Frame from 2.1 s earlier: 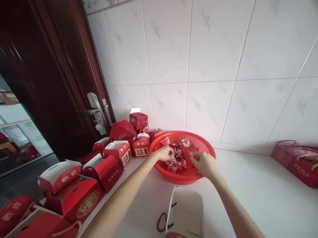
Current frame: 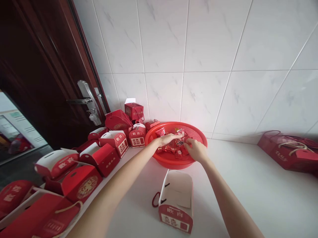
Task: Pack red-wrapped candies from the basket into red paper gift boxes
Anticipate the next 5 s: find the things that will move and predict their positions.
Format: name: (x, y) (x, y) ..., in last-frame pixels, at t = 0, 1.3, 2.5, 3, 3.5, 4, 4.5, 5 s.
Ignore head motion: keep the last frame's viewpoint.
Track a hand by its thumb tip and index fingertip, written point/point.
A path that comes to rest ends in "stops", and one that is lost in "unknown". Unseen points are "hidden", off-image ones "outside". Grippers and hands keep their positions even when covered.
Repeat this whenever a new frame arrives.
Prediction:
left hand: (183, 137)/(184, 142) (183, 140)/(185, 138) (174, 140)/(176, 143) (166, 152)/(170, 149) (170, 151)/(171, 150) (183, 145)/(183, 147) (168, 152)/(169, 148) (168, 155)/(168, 150)
right hand: (185, 144)/(185, 147) (191, 138)/(188, 141) (190, 141)/(188, 144) (187, 148)/(188, 153) (186, 147)/(186, 149) (183, 146)/(184, 146) (186, 145)/(186, 146) (186, 142)/(186, 144)

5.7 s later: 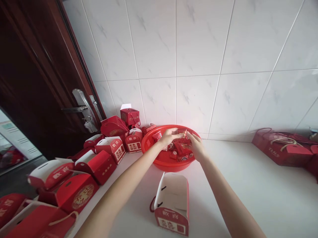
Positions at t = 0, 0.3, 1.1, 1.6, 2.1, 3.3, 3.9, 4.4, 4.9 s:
bunch of red-wrapped candies: (187, 139) (187, 140) (194, 137) stops
right hand: (184, 132)/(183, 134) (182, 134)/(183, 135) (191, 133)/(191, 133) stops

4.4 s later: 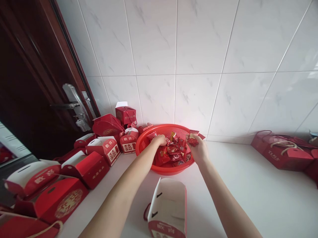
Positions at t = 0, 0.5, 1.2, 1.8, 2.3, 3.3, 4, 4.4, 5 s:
left hand: (164, 147)/(164, 147) (170, 144)/(173, 139) (177, 154)/(177, 149) (178, 151)/(180, 148) (175, 145)/(173, 145) (181, 166)/(181, 159) (179, 152)/(179, 149) (179, 148)/(179, 148) (185, 161)/(187, 156)

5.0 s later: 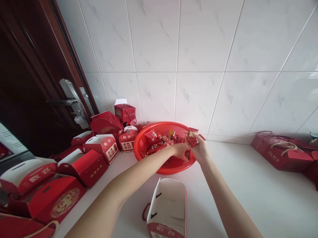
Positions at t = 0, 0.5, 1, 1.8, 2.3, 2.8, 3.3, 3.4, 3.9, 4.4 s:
left hand: (185, 160)/(187, 155) (186, 137)/(181, 142) (188, 129)/(187, 132) (164, 136)/(167, 137) (164, 139)/(163, 140) (168, 144)/(166, 145) (175, 148)/(178, 144) (173, 145)/(176, 144) (178, 151)/(185, 153) (178, 156)/(183, 155)

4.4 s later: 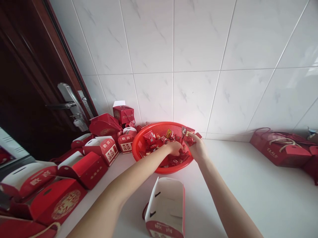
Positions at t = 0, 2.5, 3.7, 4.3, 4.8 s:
bunch of red-wrapped candies: (189, 136) (190, 136) (190, 136) (190, 136) (177, 148)
small red and gold wrapped candy: hidden hidden (167, 143) (169, 133) (169, 142)
right hand: (187, 132)/(190, 133) (188, 132)/(191, 134) (188, 132)/(190, 132) (187, 132)/(190, 132) (173, 137)/(176, 139)

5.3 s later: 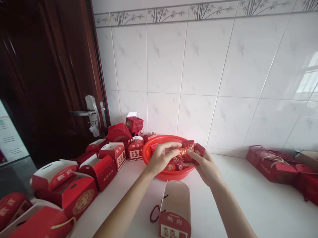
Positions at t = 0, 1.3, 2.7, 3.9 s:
bunch of red-wrapped candies: (189, 152) (189, 154) (187, 154) (181, 171)
left hand: (180, 151)/(183, 147) (183, 155)/(183, 149) (182, 155)/(182, 149) (170, 192)/(168, 200)
right hand: (187, 149)/(184, 147) (186, 150)/(182, 149) (184, 152)/(181, 150) (177, 174)/(182, 178)

